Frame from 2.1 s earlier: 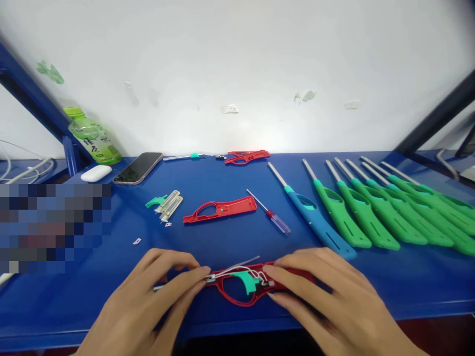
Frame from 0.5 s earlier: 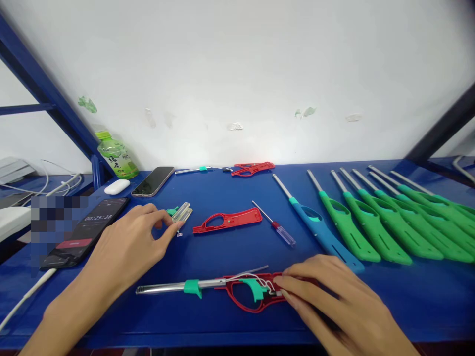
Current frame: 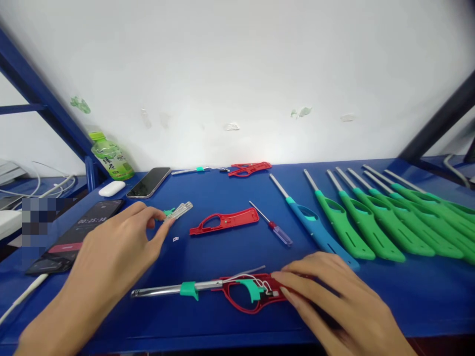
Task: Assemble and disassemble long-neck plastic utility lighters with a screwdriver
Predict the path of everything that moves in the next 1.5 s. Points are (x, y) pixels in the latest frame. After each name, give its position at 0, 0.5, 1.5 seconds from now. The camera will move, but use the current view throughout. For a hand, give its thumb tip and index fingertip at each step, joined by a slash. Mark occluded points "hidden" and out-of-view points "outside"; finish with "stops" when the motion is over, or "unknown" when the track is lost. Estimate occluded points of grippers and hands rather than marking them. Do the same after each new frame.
red long-neck lighter body with metal tube: (252, 290) (269, 281) (254, 289)
clear lighter fuel tank: (180, 212) (286, 302) (292, 291)
left hand: (170, 217)/(161, 225) (259, 297)/(257, 283) (170, 231)/(171, 235)
right hand: (296, 290)/(279, 282) (298, 301)/(281, 291) (297, 287)/(285, 279)

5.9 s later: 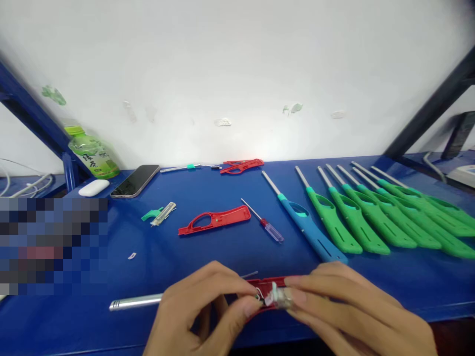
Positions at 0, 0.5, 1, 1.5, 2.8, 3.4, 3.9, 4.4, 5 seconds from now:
red long-neck lighter body with metal tube: (256, 292) (250, 296) (251, 296) hidden (250, 302) (259, 307) stops
clear lighter fuel tank: (286, 297) (278, 276) (289, 272) (275, 275) (285, 298) (281, 300) (283, 288) (279, 288) (277, 288)
small white plastic lever: (270, 296) (264, 272) (278, 271) (262, 278) (274, 306) (271, 308) (274, 290) (271, 288) (269, 286)
left hand: (253, 295)/(259, 300) (225, 280)/(241, 277) (211, 293)/(238, 285) unknown
right hand: (302, 300)/(288, 302) (293, 280)/(277, 273) (299, 283)/(273, 262) (272, 273)/(255, 263) (278, 287)/(269, 302) (280, 289)/(276, 307) (278, 291)/(269, 288) (287, 290)/(267, 276) (288, 292)/(262, 270)

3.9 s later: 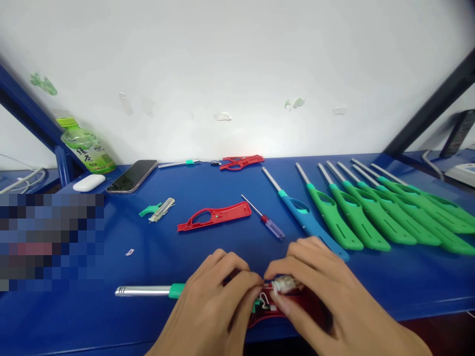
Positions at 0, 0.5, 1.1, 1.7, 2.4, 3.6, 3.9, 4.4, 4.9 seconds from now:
clear lighter fuel tank: (286, 285) (281, 285) (279, 285) (277, 289) (278, 286) (276, 288) (276, 290) (277, 286) (277, 290)
right hand: (280, 288)/(271, 284) (290, 286)/(269, 273) (290, 289)/(264, 267) (299, 290)/(259, 271) (296, 287)/(277, 294) (301, 287)/(281, 296) (305, 289)/(282, 299) (296, 290)/(284, 294) (305, 291)/(282, 300)

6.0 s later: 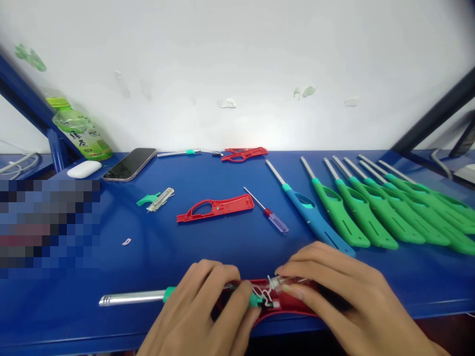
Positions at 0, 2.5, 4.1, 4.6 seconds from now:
red long-neck lighter body with metal tube: (258, 298) (250, 292) (242, 291) (243, 288)
red lighter casing half: (217, 208) (217, 208) (285, 292) (262, 289)
left hand: (241, 298)/(250, 291) (238, 300)/(260, 293) (190, 281)/(213, 244) (175, 286)/(215, 271)
right hand: (288, 282)/(278, 284) (293, 288)/(284, 279) (297, 304)/(286, 274) (276, 301)/(265, 270)

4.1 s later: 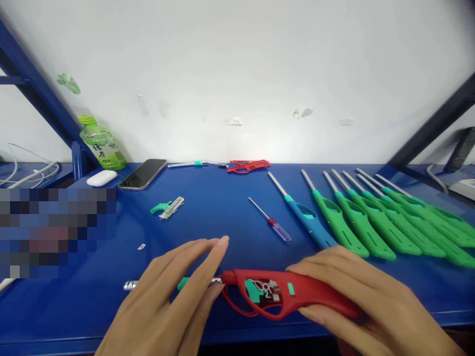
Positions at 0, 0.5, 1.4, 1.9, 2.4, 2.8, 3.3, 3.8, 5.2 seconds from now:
red long-neck lighter body with metal tube: (253, 290) (252, 292) (252, 292) (252, 289) (254, 283) (254, 281) (254, 285) (259, 290) (264, 287)
red lighter casing half: (291, 292) (270, 291) (269, 290) (270, 288) (272, 283) (270, 281) (269, 283) (274, 289) (284, 293)
left hand: (206, 281)/(227, 248) (189, 289)/(225, 275) (185, 299)/(222, 276) unknown
right hand: (302, 305)/(291, 278) (282, 304)/(271, 275) (278, 301)/(263, 269) (278, 300)/(262, 266) (281, 292)/(267, 267) (283, 290)/(267, 268) (284, 292)/(271, 269) (284, 289)/(278, 270) (294, 299)/(287, 266)

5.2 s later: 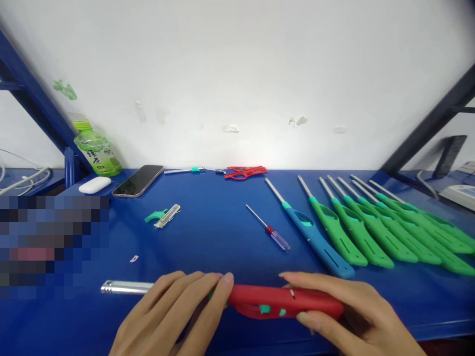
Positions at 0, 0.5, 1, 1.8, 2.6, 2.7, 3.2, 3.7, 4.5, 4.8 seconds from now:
red long-neck lighter body with metal tube: (263, 301) (258, 299) (253, 298) (240, 283) stops
red lighter casing half: (284, 308) (277, 306) (269, 305) (254, 296) stops
screwdriver with purple and red handle: (270, 230) (270, 230) (270, 230) (270, 230) (275, 233) (277, 233) (287, 234) (284, 272) (288, 275) (293, 276)
tiny screw: hidden hidden hidden hidden hidden hidden (199, 229) (221, 247) (221, 255) (224, 269)

